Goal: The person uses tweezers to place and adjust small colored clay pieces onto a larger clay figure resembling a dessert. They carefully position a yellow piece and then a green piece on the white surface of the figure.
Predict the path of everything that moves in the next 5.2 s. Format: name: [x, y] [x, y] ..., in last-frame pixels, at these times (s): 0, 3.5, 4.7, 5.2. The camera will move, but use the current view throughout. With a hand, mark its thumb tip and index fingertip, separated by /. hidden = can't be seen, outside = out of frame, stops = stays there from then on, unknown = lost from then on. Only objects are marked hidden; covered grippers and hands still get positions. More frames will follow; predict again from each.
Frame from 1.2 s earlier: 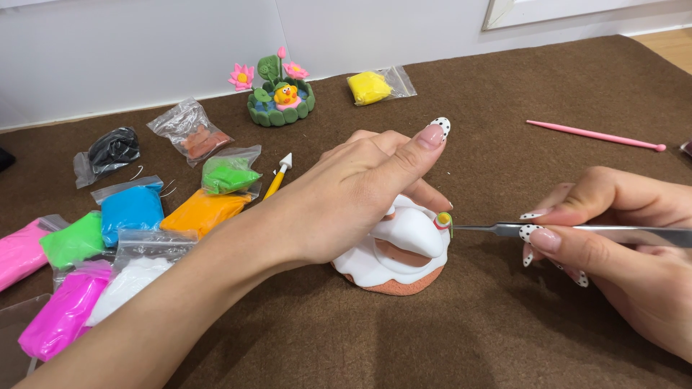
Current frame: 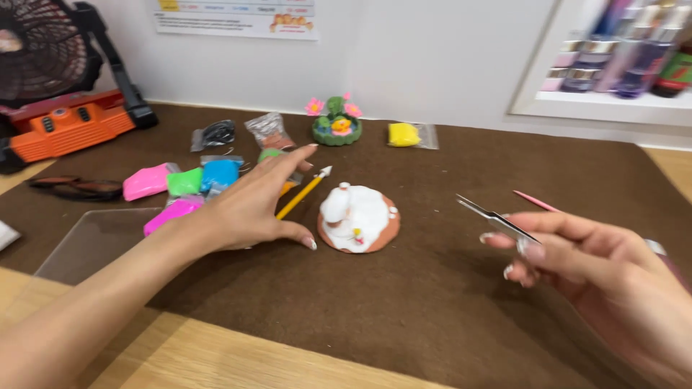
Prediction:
white and brown clay house figure: [358, 219] [386, 215] [405, 228] [404, 230]
left hand: [317, 250]/[316, 149] [356, 246]/[353, 160] [377, 255]/[361, 164] [375, 254]/[356, 167]

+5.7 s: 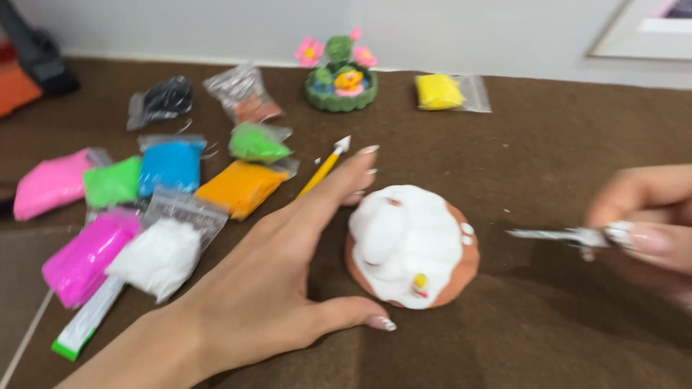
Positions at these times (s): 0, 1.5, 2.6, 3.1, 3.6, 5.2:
metal tweezers: [584, 237] [498, 254] [484, 250] [480, 242] [482, 240] outside
white and brown clay house figure: [411, 246] [411, 246] [413, 243] [411, 240] [410, 242] [430, 251]
left hand: [384, 329]/[369, 152] [338, 273]/[328, 263] [410, 304]/[362, 181] [407, 301]/[362, 180] [408, 304]/[363, 182] [437, 347]/[366, 243]
right hand: [620, 235]/[597, 249] [512, 266]/[495, 299] [498, 236]/[480, 231] [513, 225]/[480, 225] [498, 218]/[481, 223] outside/[684, 270]

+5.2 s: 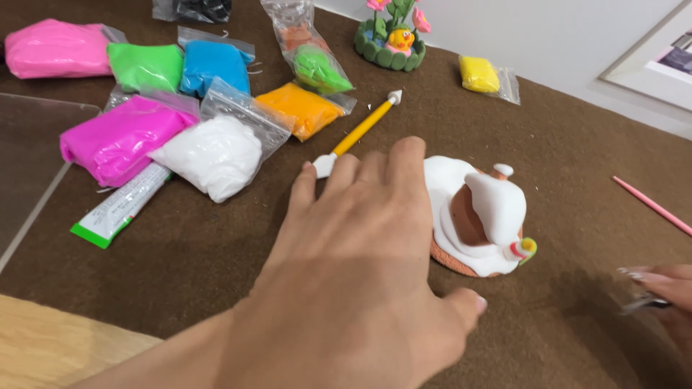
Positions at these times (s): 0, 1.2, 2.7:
metal tweezers: [651, 301] [601, 276] [605, 272]
left hand: [471, 311]/[419, 199] [462, 299]/[445, 151] [466, 301]/[447, 147]
right hand: [651, 300]/[634, 280] [612, 285]/[598, 258] [625, 276]/[601, 257]

